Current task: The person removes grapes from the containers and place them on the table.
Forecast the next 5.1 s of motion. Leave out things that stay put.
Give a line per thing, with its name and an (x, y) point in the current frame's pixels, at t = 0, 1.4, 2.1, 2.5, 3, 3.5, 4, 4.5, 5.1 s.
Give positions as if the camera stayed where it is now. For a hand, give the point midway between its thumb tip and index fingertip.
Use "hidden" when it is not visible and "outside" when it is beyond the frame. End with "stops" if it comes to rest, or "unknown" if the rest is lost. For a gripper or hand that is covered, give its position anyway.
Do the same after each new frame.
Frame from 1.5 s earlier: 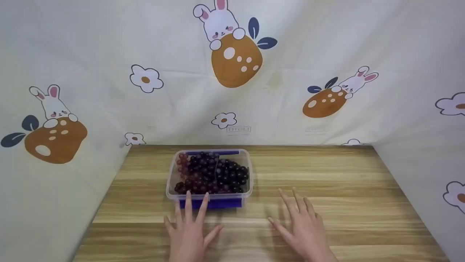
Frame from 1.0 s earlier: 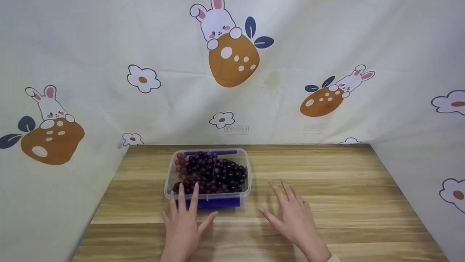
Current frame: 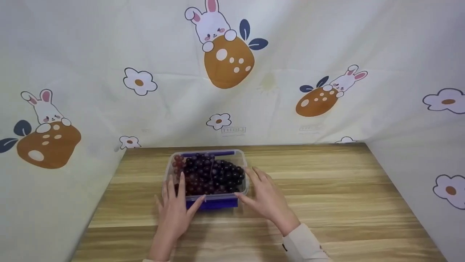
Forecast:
left hand: (191, 187) (177, 180) unknown
right hand: (237, 182) (215, 164) (201, 162) (199, 162) (195, 165) (194, 165) (194, 165) (193, 163) (192, 161)

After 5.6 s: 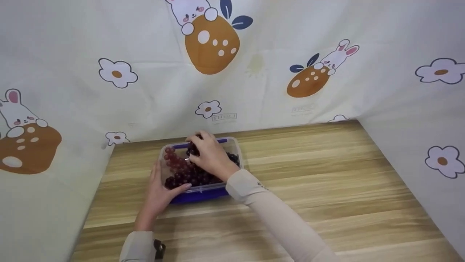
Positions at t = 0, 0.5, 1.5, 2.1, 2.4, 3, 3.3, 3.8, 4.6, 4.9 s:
purple grape bunch: (194, 149) (199, 143) (215, 135) (232, 131) (242, 132) (254, 135) (258, 138) (262, 144) (272, 155) (277, 157)
right hand: (185, 150) (189, 143) (207, 132) (224, 128) (235, 128) (247, 130) (251, 133) (255, 140) (265, 151) (271, 155)

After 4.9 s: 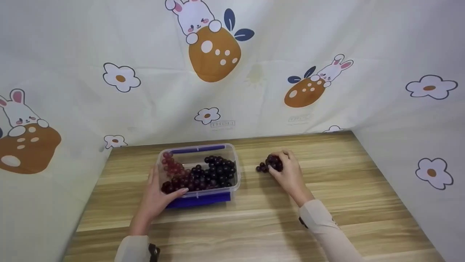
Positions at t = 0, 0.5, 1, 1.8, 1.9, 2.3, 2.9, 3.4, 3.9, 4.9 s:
purple grape bunch: (274, 164) (279, 166) (282, 168) stops
right hand: (267, 163) (276, 169) (281, 170) (281, 170) (280, 170) (276, 165) (257, 159) (239, 159) (224, 163) (212, 172)

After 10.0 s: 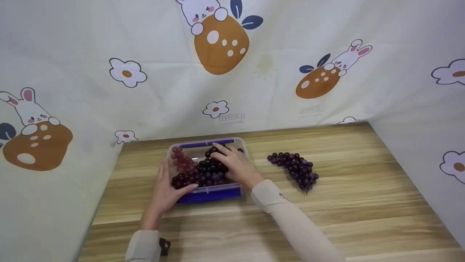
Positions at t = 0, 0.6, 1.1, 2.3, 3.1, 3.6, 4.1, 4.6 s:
black grape bunch: (217, 162) (217, 161) (216, 160) (216, 148) (218, 142) (226, 136) (234, 131) (244, 126)
right hand: (216, 166) (215, 165) (215, 163) (216, 149) (220, 142) (228, 135) (235, 130) (247, 125)

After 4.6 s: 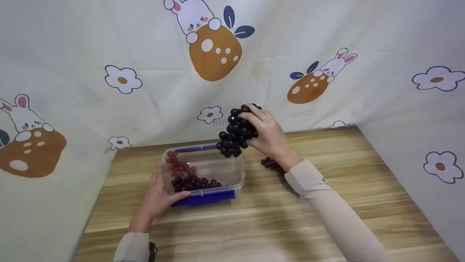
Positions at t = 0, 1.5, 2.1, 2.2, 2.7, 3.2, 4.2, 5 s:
black grape bunch: (238, 130) (273, 123) (288, 123) (291, 123) (305, 124) (316, 127) (317, 131) (324, 138)
right hand: (240, 130) (277, 122) (293, 122) (296, 122) (310, 123) (321, 126) (320, 130) (329, 138)

